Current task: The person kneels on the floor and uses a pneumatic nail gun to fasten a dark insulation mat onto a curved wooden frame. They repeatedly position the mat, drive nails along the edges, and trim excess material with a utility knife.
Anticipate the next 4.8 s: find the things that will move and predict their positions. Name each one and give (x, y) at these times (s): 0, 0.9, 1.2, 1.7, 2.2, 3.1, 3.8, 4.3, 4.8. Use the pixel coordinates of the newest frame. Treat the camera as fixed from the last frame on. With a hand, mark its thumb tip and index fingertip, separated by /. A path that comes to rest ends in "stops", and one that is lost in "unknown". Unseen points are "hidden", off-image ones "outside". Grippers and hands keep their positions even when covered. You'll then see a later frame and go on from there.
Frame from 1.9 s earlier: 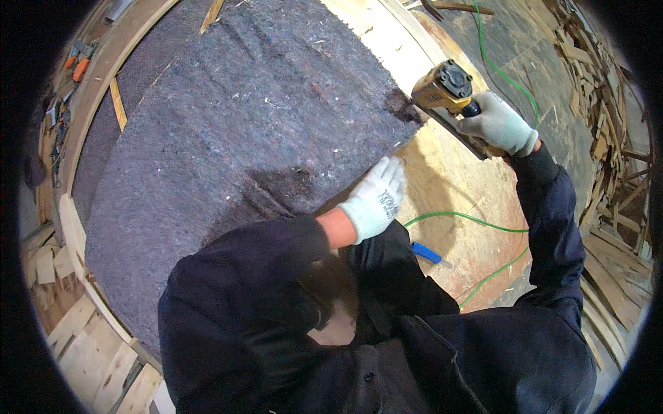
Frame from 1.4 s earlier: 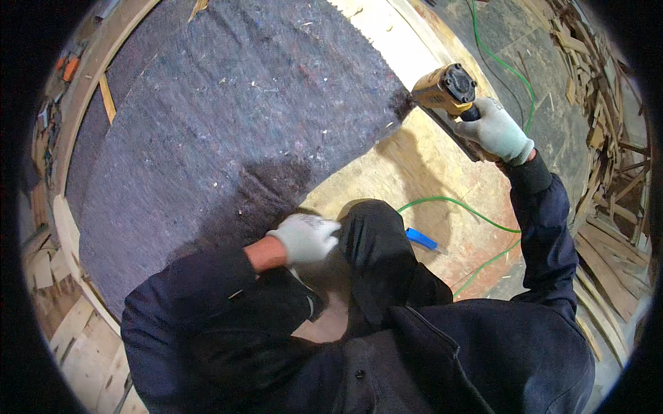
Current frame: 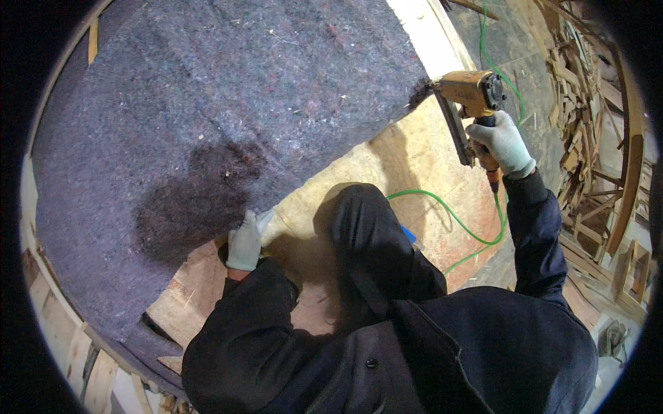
yellow pneumatic nail gun: (471, 107) (442, 124) (407, 133) (370, 152) (360, 170) (361, 180) (369, 122) outside outside
dark gray felt insulation mat: (212, 112) (206, 119) (202, 126) (196, 142) (178, 122) (183, 121) (188, 102) (188, 98) (176, 82)
left hand: (247, 202)/(251, 200) (247, 198)/(249, 195) (244, 194)/(246, 186) (250, 197)/(255, 194) (247, 260)/(255, 248) (112, 48)/(109, 48) (114, 50)/(111, 54) (111, 52)/(110, 55) (137, 7)/(140, 7)
right hand: (470, 131)/(466, 122) (444, 154)/(443, 149) (408, 167)/(407, 150) (372, 192)/(370, 173) (364, 205)/(364, 192) (352, 213)/(351, 197) (366, 163)/(363, 146) outside outside

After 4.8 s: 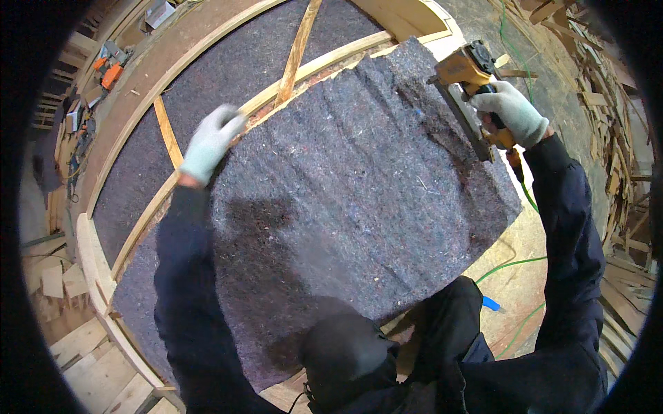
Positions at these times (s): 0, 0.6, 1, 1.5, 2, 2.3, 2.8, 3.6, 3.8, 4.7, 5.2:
yellow pneumatic nail gun: (469, 83) (484, 104) (459, 67) (440, 45) (433, 40) (425, 41) (402, 45) (393, 50) (385, 56) (332, 75) (287, 100)
dark gray felt insulation mat: (316, 212) (328, 204) (333, 202) (331, 200) (332, 201) (332, 202) (327, 205) (302, 212) (299, 213) (280, 226) (269, 236)
left hand: (245, 119)/(244, 117) (363, 59)/(351, 58) (360, 57)/(348, 57) (361, 55)/(351, 56) (360, 55)/(350, 57) (361, 55)/(350, 56) (357, 55)/(350, 53) (235, 152)/(233, 146) (238, 146)/(234, 142) (240, 143)/(234, 142) (241, 141)/(236, 142)
right hand: (473, 101)/(481, 109) (485, 124)/(489, 130) (461, 80)/(469, 92) (439, 58)/(446, 65) (434, 51)/(439, 59) (425, 52)/(430, 56) (402, 61)/(411, 65) (394, 66)/(408, 76) (390, 75)/(402, 81) (336, 95)/(348, 95) (295, 120)/(312, 115)

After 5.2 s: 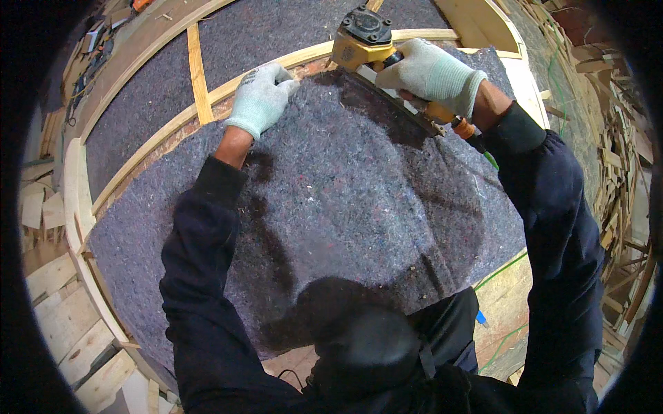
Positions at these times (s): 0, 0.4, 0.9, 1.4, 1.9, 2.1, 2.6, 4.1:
yellow pneumatic nail gun: (375, 55) (509, 147) (493, 232) (487, 229) (490, 215) (491, 212) (495, 207) (512, 198)
dark gray felt insulation mat: (319, 197) (319, 202) (377, 190) (376, 192) (366, 345) (366, 345) (256, 286) (248, 241)
left hand: (295, 83)/(286, 83) (297, 82)/(287, 80) (285, 84)/(278, 83) (280, 81)/(274, 79) (366, 275)/(370, 245) (238, 272)/(218, 248) (167, 181)/(155, 169) (153, 164)/(151, 163)
right hand: (381, 77)/(392, 80) (506, 170)/(511, 172) (489, 253)/(505, 226) (491, 241)/(500, 221) (491, 231)/(498, 219) (490, 230)/(500, 214) (496, 227)/(506, 203) (510, 213)/(514, 204)

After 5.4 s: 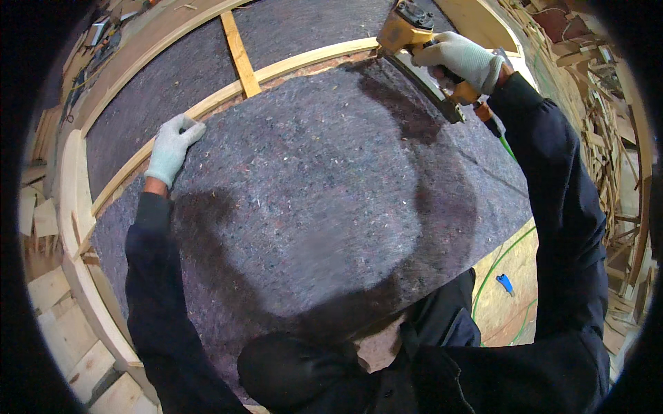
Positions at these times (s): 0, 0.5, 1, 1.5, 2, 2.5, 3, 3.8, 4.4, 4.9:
yellow pneumatic nail gun: (416, 43) (345, 50) (274, 78) (278, 77) (284, 72) (271, 77) (235, 103) (153, 145) (147, 153) (121, 176)
dark gray felt insulation mat: (306, 202) (285, 213) (272, 220) (242, 246) (248, 234) (254, 237) (258, 236) (243, 240) (233, 243) (227, 239)
left hand: (202, 127)/(197, 131) (207, 124)/(199, 127) (214, 119)/(205, 122) (123, 175)/(119, 171) (102, 232)/(104, 233) (100, 232)/(100, 230) (99, 229)/(99, 232) stops
right hand: (413, 59)/(421, 67) (344, 68)/(356, 74) (279, 94)/(298, 95) (285, 92)/(295, 89) (291, 87)/(299, 84) (277, 94)/(293, 94) (240, 122)/(258, 122) (156, 169)/(170, 155) (150, 167)/(165, 163) (123, 188)/(138, 182)

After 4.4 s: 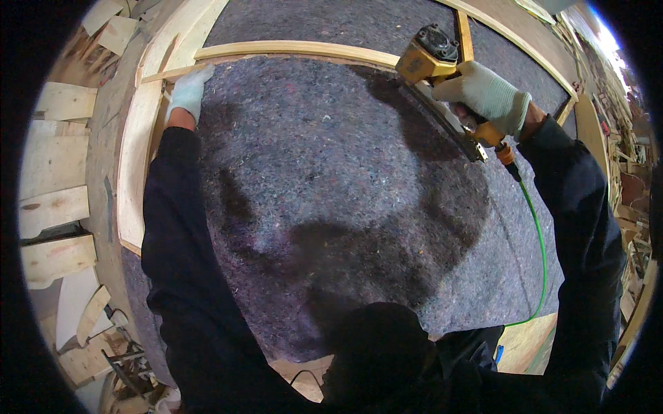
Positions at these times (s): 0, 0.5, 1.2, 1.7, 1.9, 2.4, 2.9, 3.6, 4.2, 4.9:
yellow pneumatic nail gun: (436, 72) (386, 55) (290, 40) (241, 46) (228, 52) (339, 56) (481, 216) (502, 308) (556, 330) (508, 337)
dark gray felt insulation mat: (373, 197) (376, 190) (370, 182) (370, 178) (368, 177) (383, 188) (365, 210) (370, 233) (449, 215) (529, 279)
left hand: (208, 68)/(209, 69) (216, 67)/(206, 71) (221, 64)/(214, 67) (227, 62)/(220, 61) (223, 65)/(218, 63) (225, 61)/(215, 65) (287, 229)/(275, 198) (202, 275)/(188, 264) (176, 270)/(162, 263) (458, 333)/(477, 317)
right hand: (435, 87)/(439, 96) (384, 67)/(397, 79) (290, 52)/(305, 57) (249, 51)/(263, 52) (235, 57)/(246, 59) (356, 68)/(365, 73) (499, 233)/(490, 223) (507, 304)/(500, 296) (546, 331)/(546, 330) (515, 307)/(504, 295)

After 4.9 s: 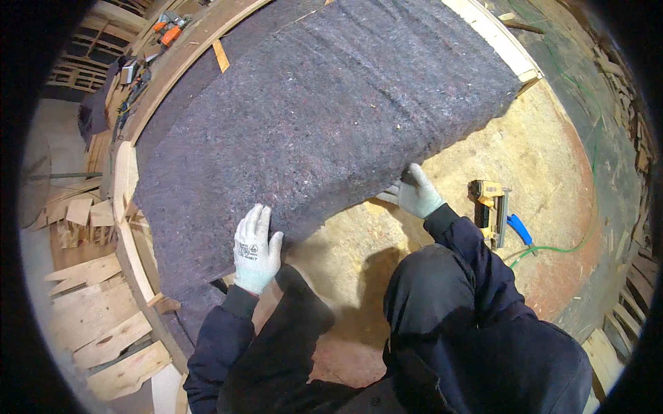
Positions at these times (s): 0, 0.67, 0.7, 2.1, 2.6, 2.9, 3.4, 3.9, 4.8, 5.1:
yellow pneumatic nail gun: (488, 204) (488, 204) (488, 204) (486, 201) (497, 190) (529, 138) (491, 192) (484, 204) (500, 156) (473, 112)
dark gray felt insulation mat: (316, 129) (345, 123) (347, 121) (361, 101) (349, 110) (341, 113) (326, 132) (313, 140) (313, 130) (294, 137)
left hand: (278, 235)/(267, 209) (453, 194)/(461, 164) (455, 194)/(467, 165) (450, 137)/(450, 135) (454, 135)/(452, 135) (457, 135)/(455, 136) (461, 133)/(460, 134) (360, 207)/(362, 199) (351, 171)/(357, 182) (354, 173)/(361, 182)
right hand: (413, 163)/(387, 164) (399, 189)/(399, 183) (399, 189)/(399, 183) (473, 214)/(492, 201) (493, 208)/(506, 195) (525, 156)/(522, 155) (489, 199)/(486, 198) (479, 211)/(477, 213) (498, 177)/(499, 179) (476, 133)/(485, 142)

